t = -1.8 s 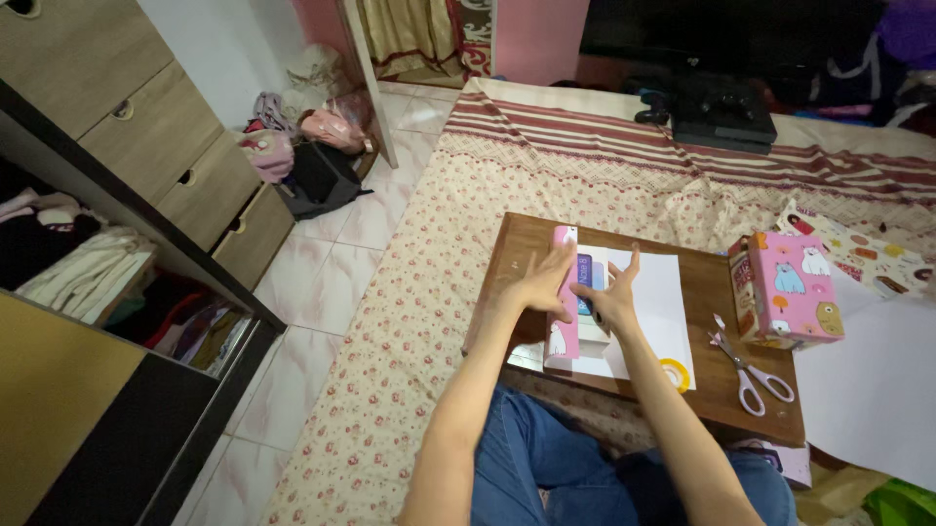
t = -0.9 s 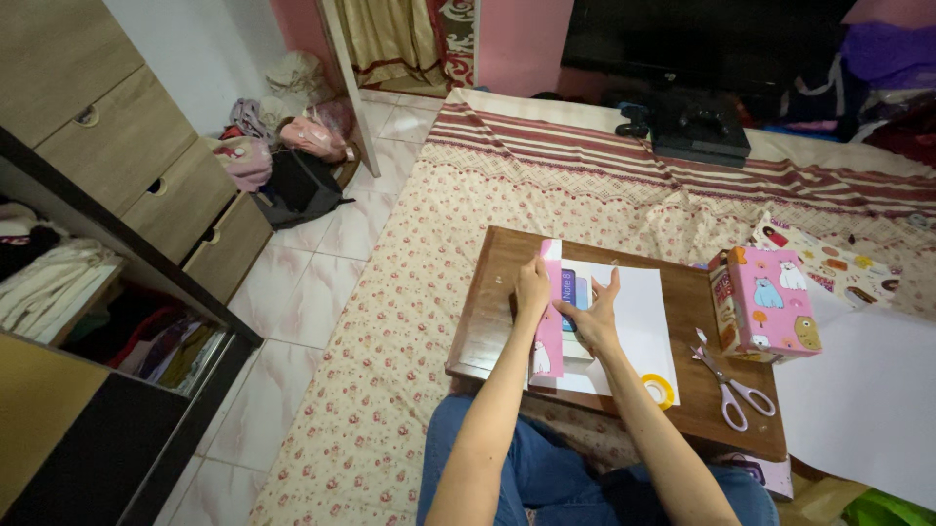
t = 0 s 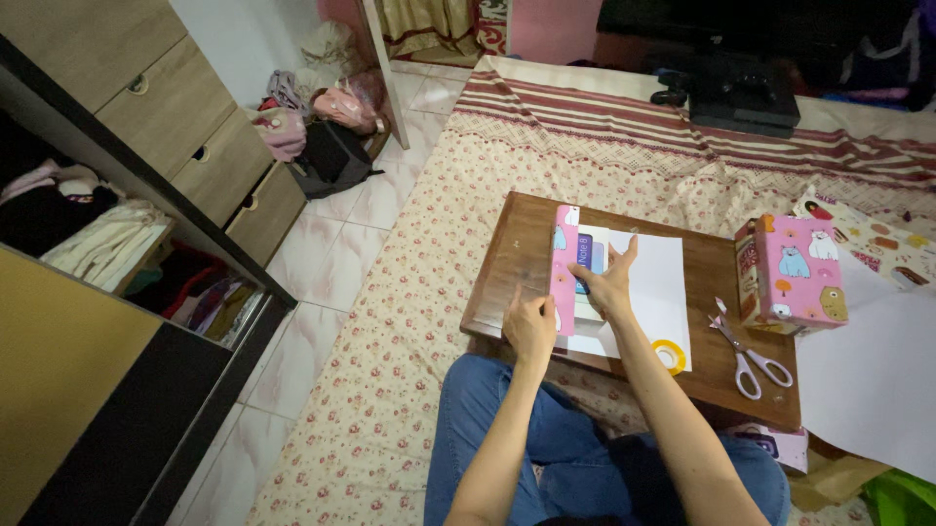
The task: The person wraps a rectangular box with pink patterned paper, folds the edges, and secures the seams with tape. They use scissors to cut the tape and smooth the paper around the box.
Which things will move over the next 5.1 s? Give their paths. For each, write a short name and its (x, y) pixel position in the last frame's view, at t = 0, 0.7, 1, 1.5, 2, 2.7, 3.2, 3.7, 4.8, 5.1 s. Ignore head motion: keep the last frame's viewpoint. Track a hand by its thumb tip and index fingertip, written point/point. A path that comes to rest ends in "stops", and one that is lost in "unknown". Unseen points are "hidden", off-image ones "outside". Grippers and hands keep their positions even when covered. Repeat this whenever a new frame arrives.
left hand: (551, 299)/(546, 302) (560, 215)/(553, 222) (532, 218)/(530, 212) (564, 291)/(569, 272) (572, 291)/(571, 276) (566, 296)/(569, 293) (568, 291)/(572, 290) (567, 291)/(573, 283) (567, 288)/(573, 274) (571, 287)/(576, 272)
right hand: (572, 267)/(639, 237) (573, 267)/(638, 240) (574, 266)/(641, 240) (576, 266)/(641, 240) (622, 251)/(597, 241) (613, 260)/(588, 260) (610, 261)/(587, 266) (607, 264)/(587, 266) (584, 259)/(618, 233) (652, 272)/(677, 250)

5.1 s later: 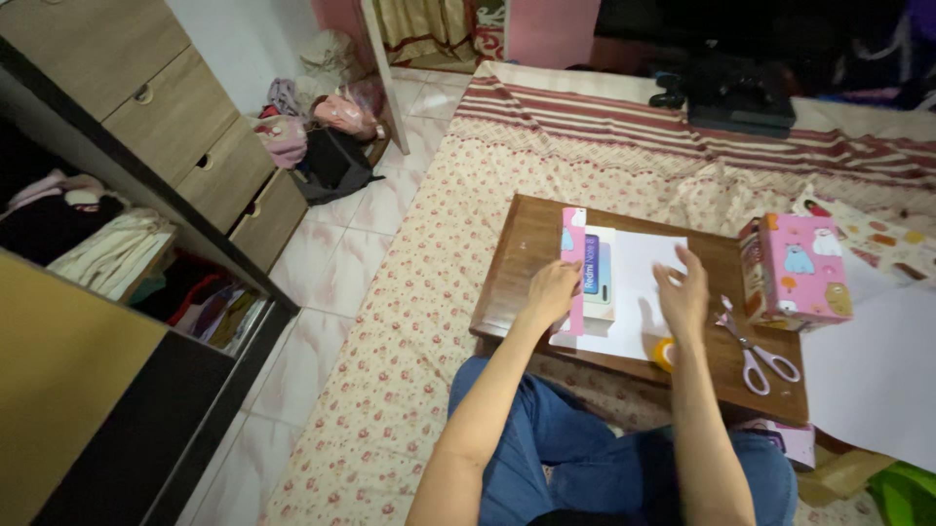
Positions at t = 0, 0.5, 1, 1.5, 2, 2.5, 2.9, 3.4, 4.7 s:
white Redmi phone box: (595, 272) (594, 274) (590, 274) (567, 292) (569, 290) (581, 296) (586, 305) (574, 290) (580, 309)
pink bear-patterned wrapping paper: (614, 286) (615, 292) (610, 292) (573, 282) (571, 278) (577, 281) (586, 291) (573, 278) (585, 299)
yellow tape roll: (667, 354) (704, 360) (735, 371) stops
left hand: (575, 286)/(579, 271) (588, 297)/(572, 257) (554, 300)/(551, 291) (601, 371)/(599, 353) (491, 233)/(520, 258) (477, 288)/(501, 288) (530, 342)/(524, 304) (523, 332)/(520, 289) (576, 269)/(587, 229)
right hand: (654, 269)/(678, 248) (682, 354)/(716, 314) (624, 337)/(629, 319) (624, 276)/(605, 283) (641, 300)/(634, 293) (719, 283)/(683, 279) (706, 315)/(674, 307) (673, 289)/(630, 288) (582, 308)/(589, 294)

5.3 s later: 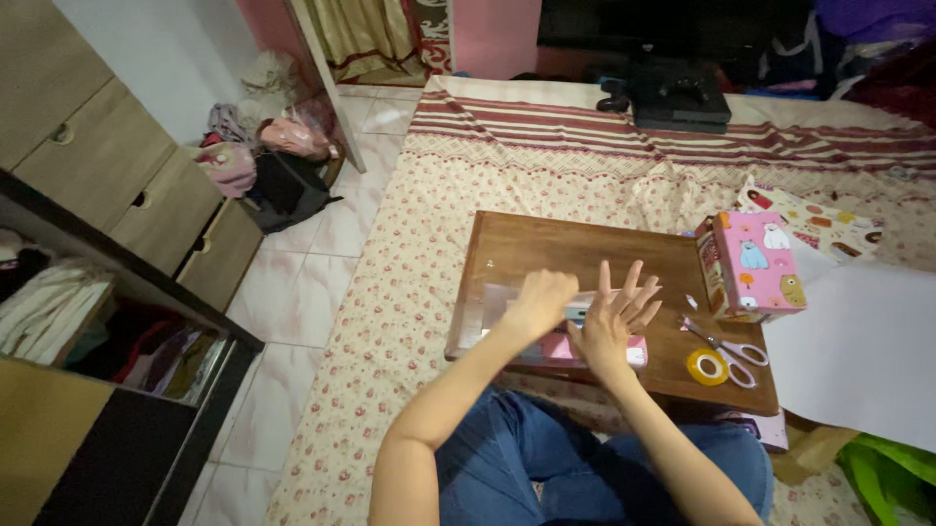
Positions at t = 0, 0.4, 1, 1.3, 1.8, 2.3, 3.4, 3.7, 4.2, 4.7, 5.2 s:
left hand: (558, 303)/(563, 296) (561, 338)/(561, 332) (545, 360)/(547, 341) (547, 365)/(551, 342) (550, 368)/(555, 351) (549, 364)/(554, 355) (557, 371)/(567, 349) (558, 372)/(567, 353) (522, 306)/(521, 302) (537, 304)/(539, 303) (595, 302)/(591, 299)
right hand: (562, 320)/(601, 267) (574, 328)/(576, 323) (601, 354)/(589, 344) (617, 371)/(596, 353) (671, 349)/(667, 341) (633, 351)/(658, 325) (591, 367)/(581, 359) stops

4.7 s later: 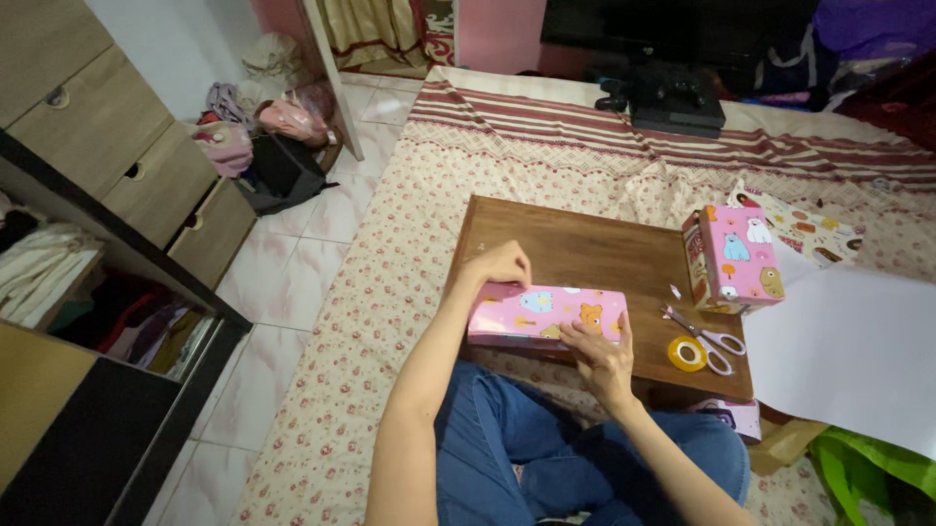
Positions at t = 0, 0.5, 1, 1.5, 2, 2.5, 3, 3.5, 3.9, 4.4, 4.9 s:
left hand: (525, 286)/(528, 285) (581, 287)/(578, 283) (602, 293)/(594, 286) (604, 292)/(604, 288) (611, 293)/(607, 290) (642, 277)/(630, 274) (629, 288)/(624, 284) (535, 276)/(532, 272) (514, 268)/(511, 264) (496, 266)/(497, 263) (505, 270)/(503, 265)

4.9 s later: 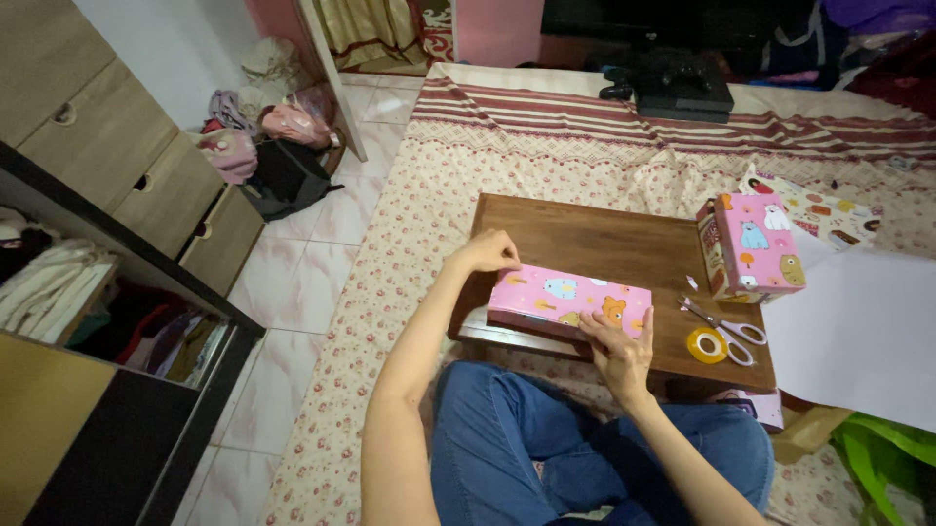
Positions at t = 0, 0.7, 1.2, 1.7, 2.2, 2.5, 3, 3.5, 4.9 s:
pink bear-patterned wrapping paper: (570, 301) (570, 297) (578, 295) (576, 293) (586, 284) (586, 273) stops
yellow tape roll: (706, 345) (706, 345) (706, 345) (698, 352) (681, 356) (649, 368) (651, 365) (665, 373) (662, 381)
left hand: (517, 268)/(514, 263) (556, 333)/(570, 311) (558, 332)/(568, 315) (564, 327)/(569, 311) (578, 318)/(584, 302) (635, 358)/(635, 328) (639, 357)/(641, 341) (653, 374)/(658, 349) (654, 380)/(660, 355)
right hand: (590, 334)/(581, 323) (594, 326)/(581, 313) (693, 355)/(738, 338) (678, 360)/(717, 338) (661, 369)/(693, 339) (636, 389)/(657, 343) (651, 389)/(674, 353) (658, 390)/(678, 353) (672, 406)/(690, 376)

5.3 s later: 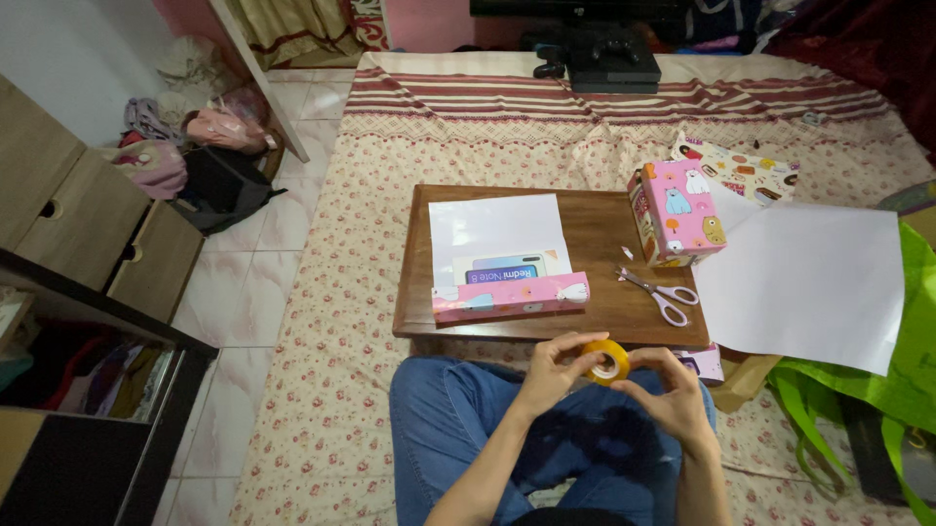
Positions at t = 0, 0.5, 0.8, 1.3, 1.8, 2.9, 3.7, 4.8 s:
yellow tape roll: (604, 362) (603, 369) (601, 376) (600, 386) (596, 378) (607, 348) (606, 338) (600, 339)
left hand: (599, 360)/(607, 335) (602, 376)/(613, 350) (610, 377)/(612, 359) (604, 384)/(588, 366) (599, 372)/(584, 352) (596, 346)/(582, 344) (589, 333)/(588, 322) (591, 339)/(582, 317)
right hand: (617, 387)/(630, 360) (622, 380)/(633, 353) (623, 381)/(635, 359) (618, 394)/(617, 368) (612, 406)/(612, 359) (627, 360)/(632, 337) (616, 357)/(634, 328) (606, 362)/(623, 321)

